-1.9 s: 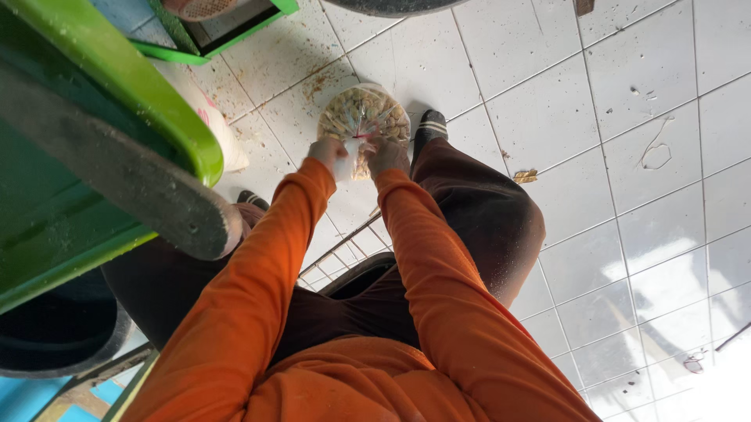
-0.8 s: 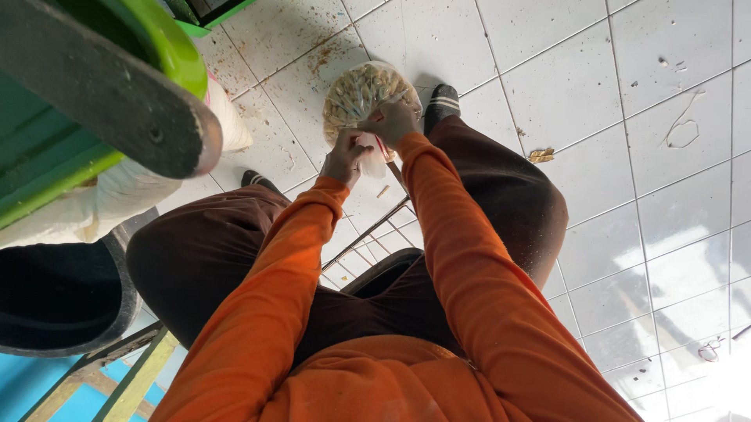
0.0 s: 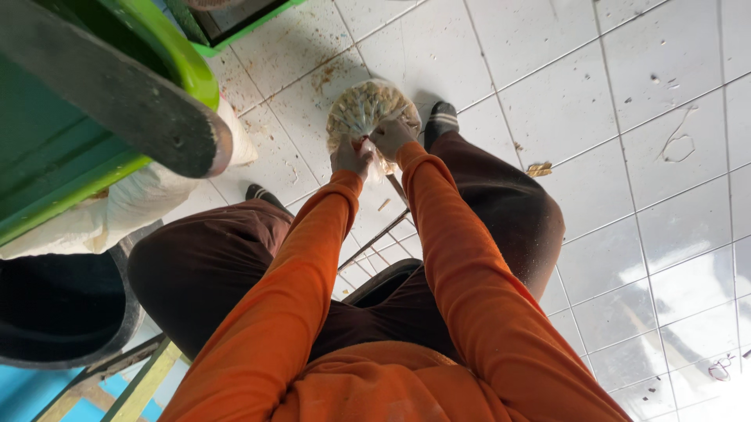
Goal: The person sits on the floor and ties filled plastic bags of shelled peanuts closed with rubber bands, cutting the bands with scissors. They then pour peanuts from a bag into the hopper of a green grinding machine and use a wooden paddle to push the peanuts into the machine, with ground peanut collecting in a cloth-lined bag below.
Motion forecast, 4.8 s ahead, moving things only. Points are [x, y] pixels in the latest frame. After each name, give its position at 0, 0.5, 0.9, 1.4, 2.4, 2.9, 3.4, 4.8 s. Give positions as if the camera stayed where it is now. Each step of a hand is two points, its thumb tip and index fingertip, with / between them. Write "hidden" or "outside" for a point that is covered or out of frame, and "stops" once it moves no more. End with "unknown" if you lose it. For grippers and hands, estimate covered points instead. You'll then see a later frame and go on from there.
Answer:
pink-handled scissors: hidden hidden hidden hidden hidden hidden [427, 311] [407, 164]
left hand: [378, 146]/[361, 137] [351, 256]/[348, 232] unknown

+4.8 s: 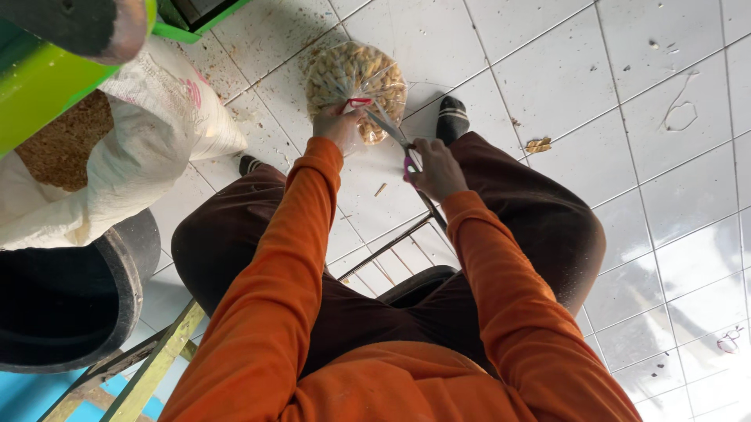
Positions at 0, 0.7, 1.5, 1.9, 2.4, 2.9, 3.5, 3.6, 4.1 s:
pink-handled scissors: [400, 141] [378, 114] [394, 110] [383, 103] [373, 102] [429, 106] [393, 133] [393, 133] [397, 139]
long piece of red string: [359, 102] [354, 140] [334, 102] [335, 93] [337, 98] [234, 50] stops
left hand: [367, 105]/[365, 97] [350, 119]/[345, 102] [309, 86]/[314, 93] [327, 73]/[324, 85] [332, 71]/[329, 82] [289, 75]/[298, 102] [362, 121]/[358, 106] [361, 122]/[356, 105] [361, 115]/[358, 105]
right hand: [407, 174]/[415, 145] [393, 131]/[381, 107] [412, 130]/[399, 105] [407, 117]/[384, 98] [396, 115]/[377, 98] [422, 139]/[433, 113] [402, 152]/[400, 127] [403, 153]/[402, 129] [387, 168]/[403, 143]

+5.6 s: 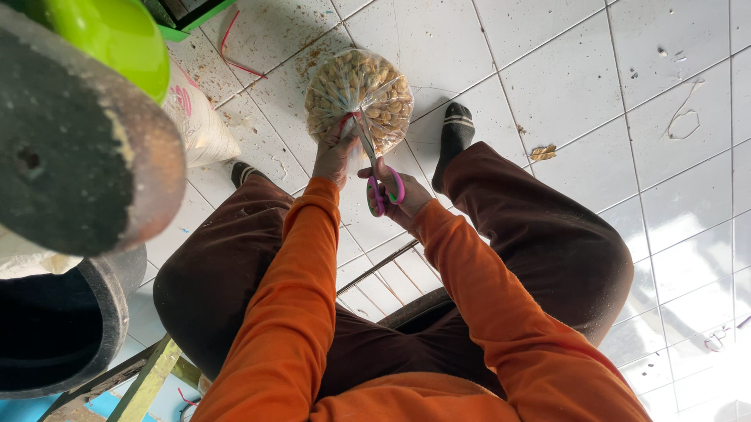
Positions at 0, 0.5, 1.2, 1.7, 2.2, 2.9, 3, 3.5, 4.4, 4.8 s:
clear plastic bag of peanuts: [359, 101] [356, 111] [369, 120] [369, 120] [374, 119] [374, 125] [374, 126] [371, 126] [366, 120] [366, 120]
pink-handled scissors: [374, 164] [396, 71] [382, 184] [386, 181] [378, 126] [389, 186] [388, 186] [379, 184] [394, 165] [390, 176]
left hand: [360, 129]/[358, 109] [373, 142]/[372, 124] [363, 133]/[366, 125] [364, 133]/[368, 125] [369, 137]/[376, 128] [372, 141]/[373, 128] [372, 141]/[374, 129] [372, 138]/[371, 123] [366, 138]/[365, 127] [364, 136]/[364, 125]
right hand: [385, 158]/[361, 177] [402, 83]/[372, 91] [387, 187]/[371, 198] [398, 167]/[373, 190] [368, 143]/[363, 153] [390, 186]/[378, 201] [390, 184]/[376, 200] [374, 187]/[368, 194] [388, 168]/[387, 184] [379, 178]/[381, 189]

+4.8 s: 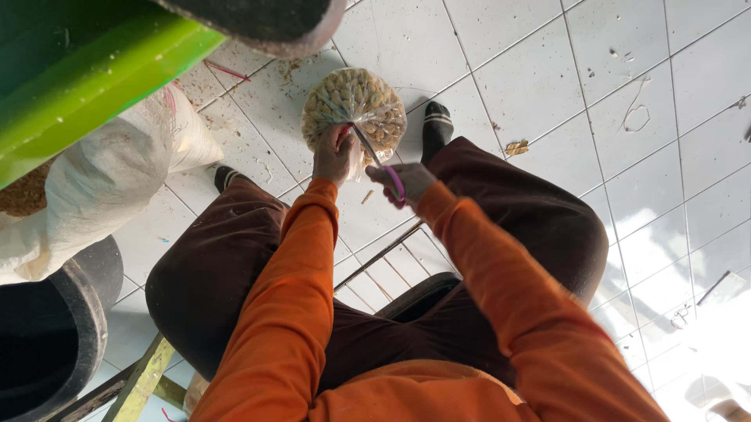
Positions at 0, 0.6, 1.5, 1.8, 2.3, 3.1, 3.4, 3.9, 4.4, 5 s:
pink-handled scissors: [381, 166] [397, 168] [426, 140] [428, 142] [408, 122] [408, 116] [405, 115] [388, 119] [406, 123] [411, 109]
left hand: [353, 131]/[352, 120] [337, 111]/[339, 115] [348, 115]/[345, 118] [362, 110]/[360, 113] [346, 109]/[346, 122] [345, 112]/[339, 115] [351, 110]/[342, 114] [349, 114]/[342, 119] [310, 94]/[307, 95] [372, 124]/[370, 121]
right hand: [372, 167]/[373, 180] [394, 195]/[409, 173] [436, 160]/[442, 144] [436, 162]/[441, 146] [415, 163]/[418, 124] [425, 131]/[417, 109] [423, 128]/[412, 108] [407, 137]/[400, 123] [427, 136]/[429, 132] [392, 139]/[412, 113]

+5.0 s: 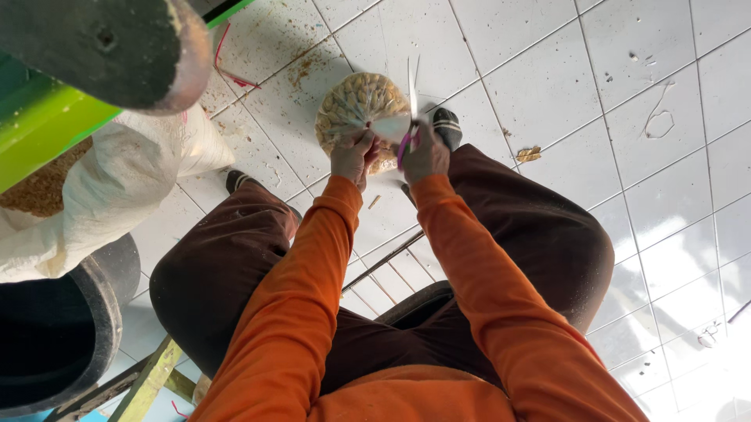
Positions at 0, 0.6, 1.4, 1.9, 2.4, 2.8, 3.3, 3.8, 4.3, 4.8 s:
clear plastic bag of peanuts: [363, 117] [362, 122] [333, 138] [333, 138] [333, 138] [339, 132] [341, 144] [322, 158] stops
pink-handled scissors: [413, 117] [394, 95] [359, 166] hidden hidden hidden hidden hidden hidden hidden
left hand: [374, 131]/[373, 128] [334, 90]/[346, 93] [373, 171]/[372, 168] unknown
right hand: [394, 146]/[415, 121] [374, 120]/[397, 98] [365, 203]/[372, 181] [401, 393]/[401, 314] [400, 200]/[402, 180] [323, 134]/[323, 137] [344, 180]/[347, 184] [335, 189]/[328, 173] [326, 176]/[329, 176] [329, 175]/[336, 184]

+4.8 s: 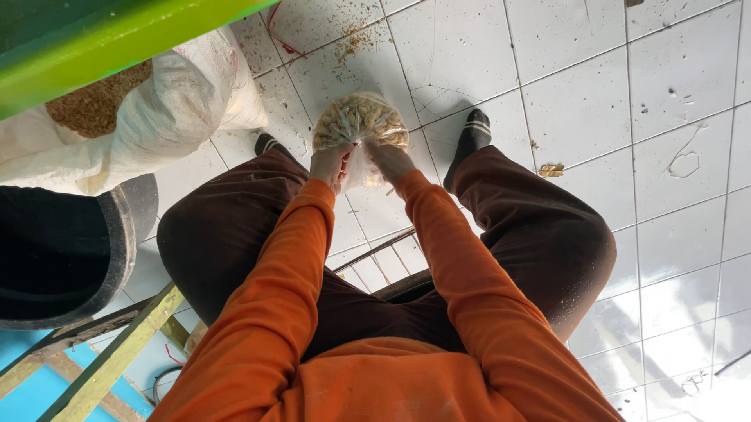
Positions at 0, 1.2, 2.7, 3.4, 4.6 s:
clear plastic bag of peanuts: [360, 134] [374, 124] stops
left hand: [355, 139]/[349, 149] [379, 109]/[370, 110] [370, 126]/[371, 121] [382, 136]/[379, 129] [404, 172]/[380, 144]
right hand: [361, 151]/[366, 161] [367, 129]/[374, 124] [389, 128]/[380, 129] [380, 148]/[378, 139] [369, 141]/[381, 145]

